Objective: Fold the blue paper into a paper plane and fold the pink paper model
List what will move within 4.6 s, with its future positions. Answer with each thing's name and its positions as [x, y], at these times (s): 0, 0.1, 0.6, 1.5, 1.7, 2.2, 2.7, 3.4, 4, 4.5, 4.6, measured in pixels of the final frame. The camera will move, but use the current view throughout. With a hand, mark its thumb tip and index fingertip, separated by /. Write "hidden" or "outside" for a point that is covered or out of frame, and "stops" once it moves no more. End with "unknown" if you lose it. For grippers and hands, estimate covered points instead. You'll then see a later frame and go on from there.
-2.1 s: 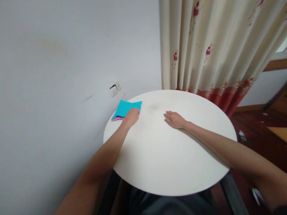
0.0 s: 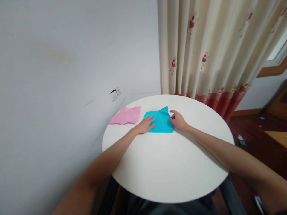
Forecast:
blue paper sheet: [159, 121] [160, 120] [159, 127] [156, 127] [156, 130] [158, 130] [158, 131] stops
left hand: [155, 125]/[156, 120] [158, 127]/[159, 122] [151, 114]/[152, 115] [149, 115]/[152, 111] [156, 124]/[159, 119] [158, 125]/[158, 119] [159, 126]/[159, 119] [159, 125]/[160, 119] [161, 126]/[162, 120] stops
right hand: [171, 119]/[169, 112] [171, 116]/[170, 110] [163, 116]/[156, 115] [157, 133]/[154, 125] [157, 134]/[155, 126] [160, 123]/[158, 118] [159, 126]/[159, 118] [160, 128]/[159, 119] [162, 124]/[160, 119] [162, 127]/[160, 119] [162, 126]/[159, 119]

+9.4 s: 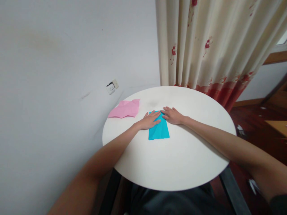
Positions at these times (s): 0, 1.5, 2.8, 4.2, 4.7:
right hand: [163, 116]/[160, 111] [162, 117]/[161, 111] [167, 138]/[160, 116] [161, 122]/[158, 112] [160, 124]/[158, 113]

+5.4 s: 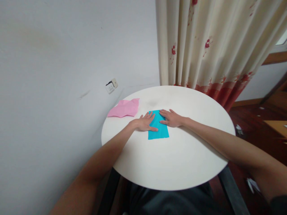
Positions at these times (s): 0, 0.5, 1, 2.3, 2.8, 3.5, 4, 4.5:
blue paper sheet: [158, 125] [158, 125] [158, 124] [157, 124] [158, 124] [161, 127] [164, 131] [171, 130]
left hand: [157, 131]/[155, 115] [158, 117]/[154, 110] unknown
right hand: [159, 123]/[158, 112] [159, 122]/[158, 112] [163, 115]/[163, 109] [159, 121]/[158, 114] [159, 121]/[158, 115] [162, 114]/[158, 109] [165, 107]/[165, 111] [169, 112]/[173, 113]

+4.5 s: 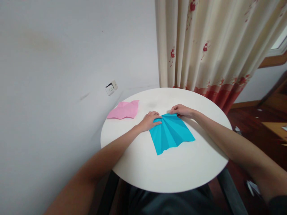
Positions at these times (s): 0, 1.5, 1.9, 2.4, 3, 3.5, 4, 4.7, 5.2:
blue paper sheet: [170, 131] [162, 127] stops
right hand: [169, 114]/[173, 114] [162, 120]/[160, 114] stops

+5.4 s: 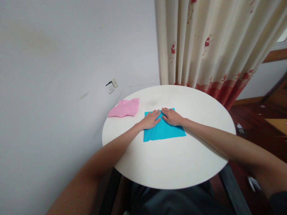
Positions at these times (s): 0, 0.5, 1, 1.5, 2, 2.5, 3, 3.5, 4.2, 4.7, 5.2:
right hand: [162, 116]/[161, 111] [162, 116]/[161, 111] [164, 115]/[166, 109] [164, 115]/[164, 110] [167, 109]/[168, 109] [170, 107]/[172, 105] [168, 109]/[166, 104] [161, 116]/[160, 118] [165, 114]/[164, 110] [167, 113]/[164, 112] [165, 116]/[164, 112]

